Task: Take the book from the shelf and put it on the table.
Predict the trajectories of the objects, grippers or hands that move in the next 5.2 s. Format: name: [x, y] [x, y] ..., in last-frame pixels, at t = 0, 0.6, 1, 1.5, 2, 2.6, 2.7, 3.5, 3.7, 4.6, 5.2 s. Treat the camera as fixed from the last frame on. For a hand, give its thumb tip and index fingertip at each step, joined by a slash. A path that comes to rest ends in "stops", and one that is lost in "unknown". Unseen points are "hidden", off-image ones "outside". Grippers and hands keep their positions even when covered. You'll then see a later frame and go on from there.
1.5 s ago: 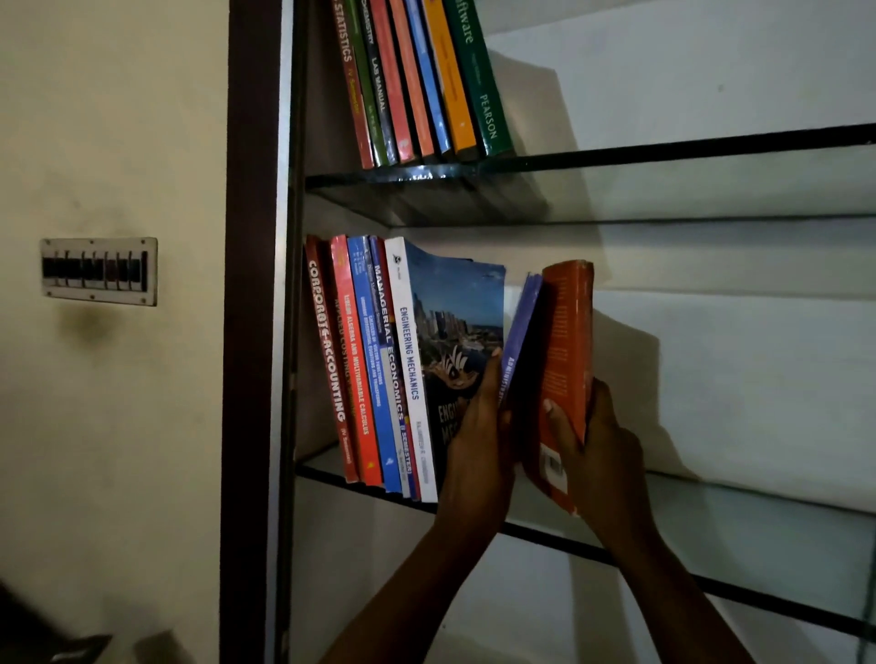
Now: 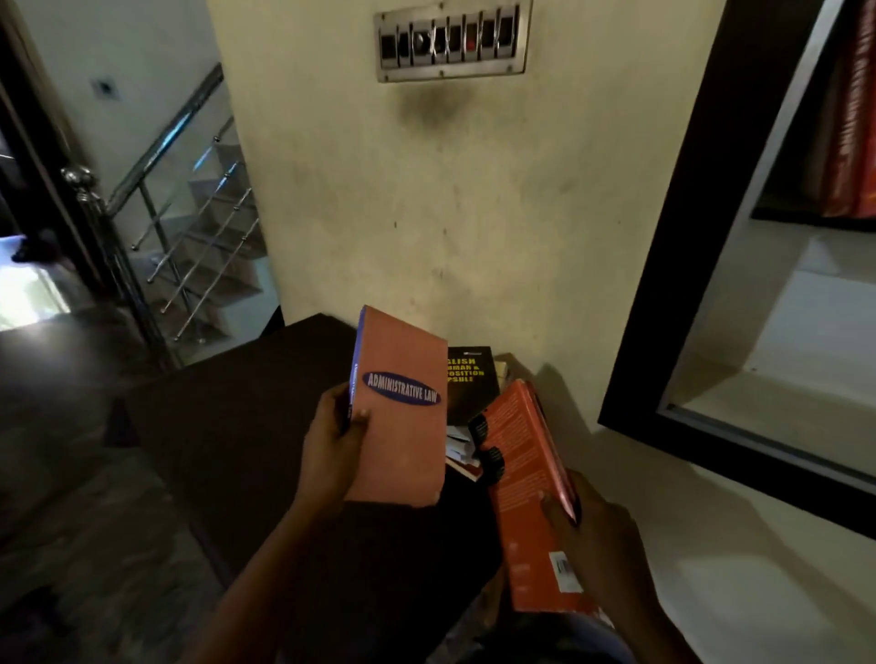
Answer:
orange Concise English Grammar book: [534, 493] [541, 427] [503, 369] [456, 380] [436, 381] stops
pink Administrative Law book: [400, 408] [449, 383] [443, 380] hidden hidden hidden hidden hidden hidden hidden hidden
left hand: [368, 404]/[361, 374] [421, 372]/[423, 368] [409, 355]/[434, 369] [383, 345]/[421, 369] [364, 397]/[379, 378] [690, 394]/[684, 351] [794, 346]/[771, 294] outside outside outside outside
right hand: [539, 484]/[545, 460] [529, 397]/[545, 397] [471, 352]/[492, 346] [392, 360]/[410, 366] [412, 404]/[414, 400] [860, 406]/[829, 390] outside outside outside outside outside

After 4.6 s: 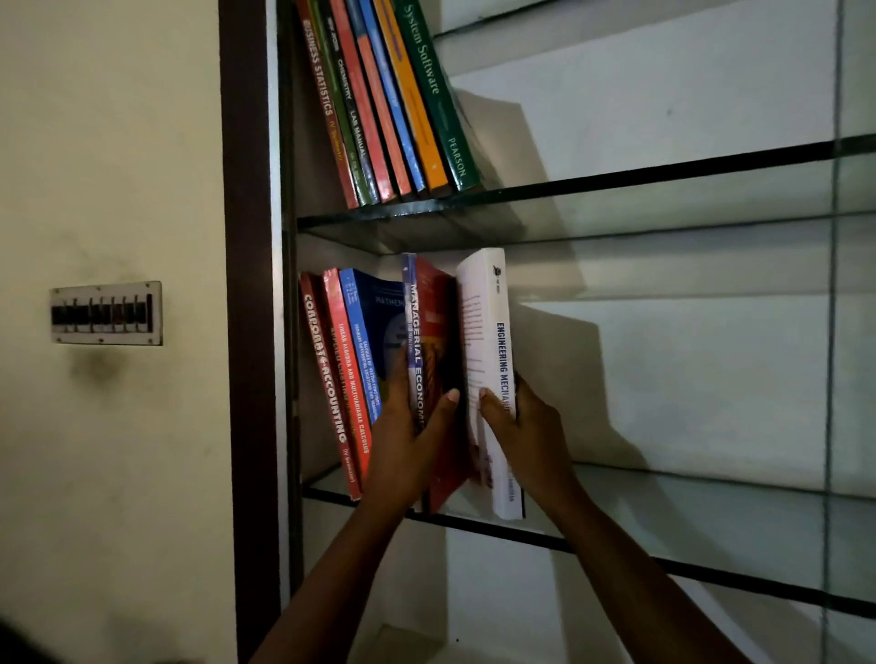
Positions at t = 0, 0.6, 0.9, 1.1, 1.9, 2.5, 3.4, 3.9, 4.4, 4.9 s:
white-spined Engineering Mechanics book: [493, 376] [586, 418] [602, 581] outside hidden hidden outside outside outside outside
red Managerial Economics book: [431, 372] [475, 385] [378, 462] outside hidden hidden outside outside outside outside
left hand: [461, 388]/[419, 342] [497, 487]/[425, 370] [329, 561]/[243, 428] outside unknown
right hand: [479, 391]/[489, 356] [563, 438]/[559, 404] [603, 599]/[556, 507] outside unknown

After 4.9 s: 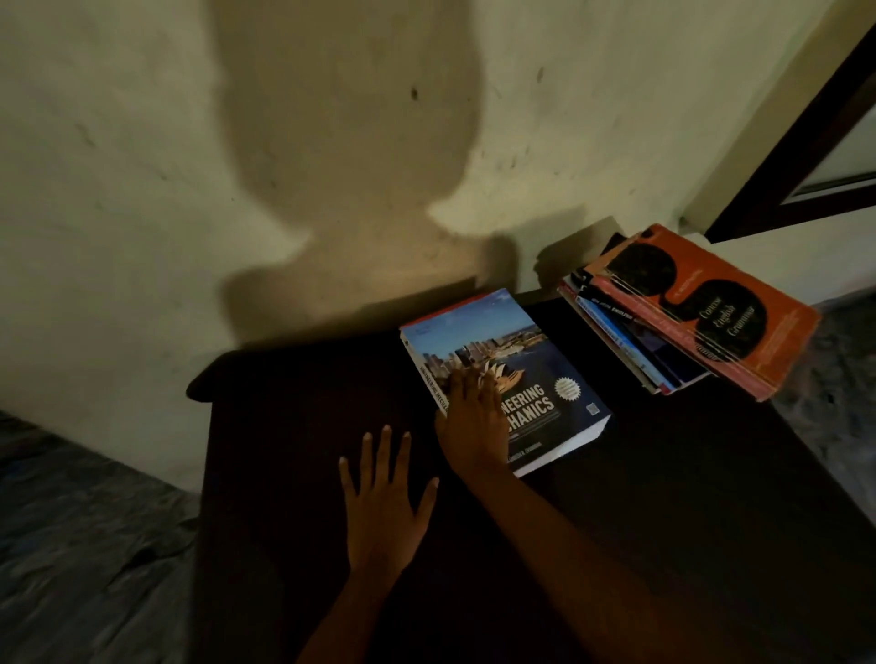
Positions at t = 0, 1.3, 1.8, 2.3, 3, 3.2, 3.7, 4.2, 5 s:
white-spined Engineering Mechanics book: [509, 381] hidden hidden hidden [481, 379] stops
left hand: [431, 469]/[403, 458] outside unknown
right hand: [439, 407]/[462, 363] outside outside outside outside outside outside outside outside

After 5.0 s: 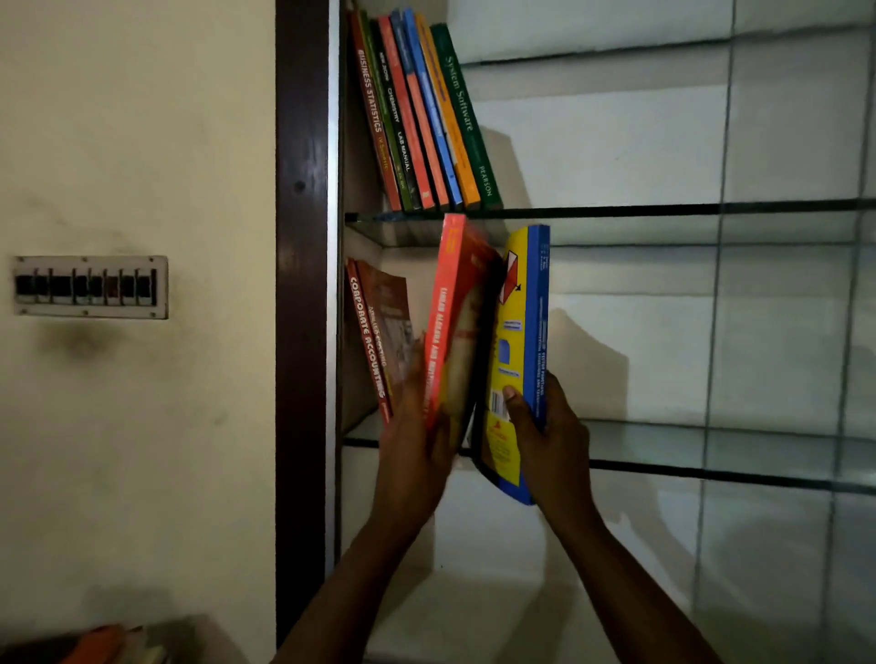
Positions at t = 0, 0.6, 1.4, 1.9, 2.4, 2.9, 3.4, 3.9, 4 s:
blue and yellow Mathematics II book: [517, 359] outside hidden hidden outside outside outside outside outside
red and yellow Mathematics I book: [458, 335] outside hidden hidden outside outside outside hidden hidden
left hand: [462, 402]/[426, 343] outside unknown
right hand: [504, 392]/[519, 366] outside unknown

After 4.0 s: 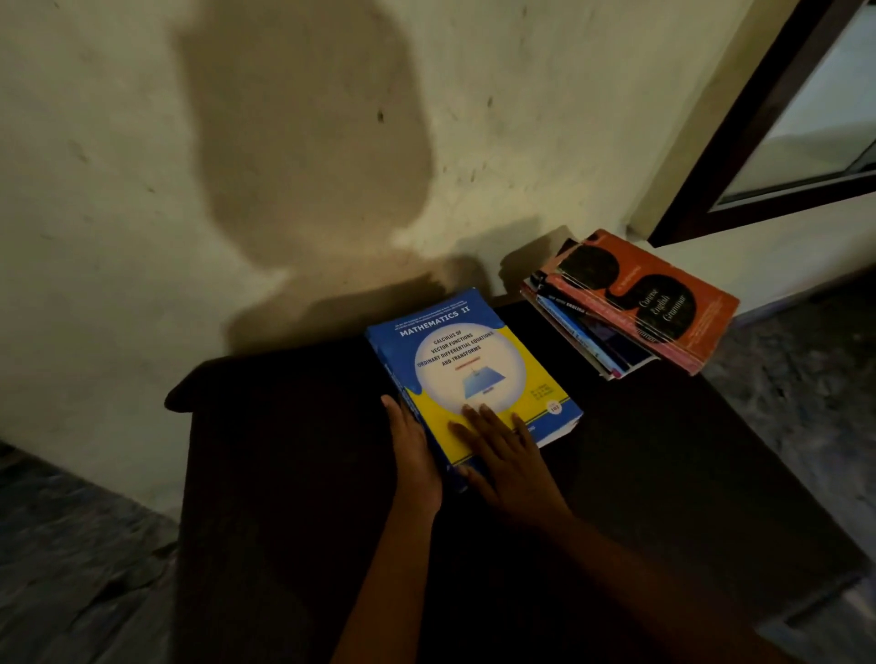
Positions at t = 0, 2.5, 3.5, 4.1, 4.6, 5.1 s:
blue and yellow Mathematics II book: [472, 381] [429, 355] stops
left hand: [391, 397]/[430, 375] outside/[873, 288] outside outside outside outside
right hand: [458, 457]/[457, 422] outside outside outside outside outside

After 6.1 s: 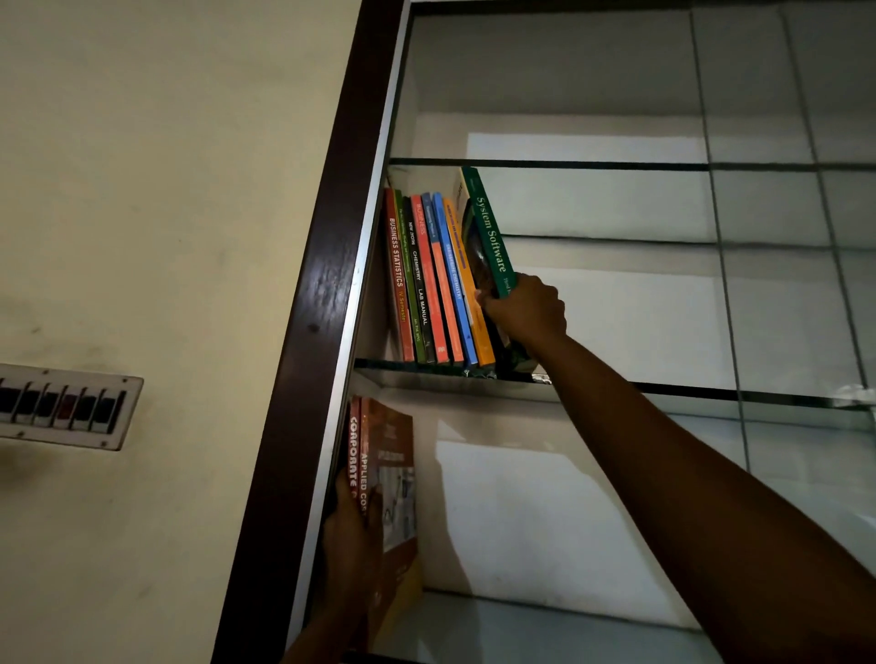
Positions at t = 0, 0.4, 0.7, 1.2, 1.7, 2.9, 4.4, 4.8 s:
Applied Costing and Corporate Accounting books: [383, 513] [411, 503] [407, 615] hidden hidden hidden outside outside
green System Software book: [490, 260] [518, 246] [547, 418] hidden hidden hidden outside outside
left hand: [376, 496]/[368, 471] [420, 481]/[391, 455] [398, 561]/[344, 492] unknown
right hand: [479, 289]/[504, 282] [526, 284]/[547, 277] [598, 442]/[604, 430] unknown

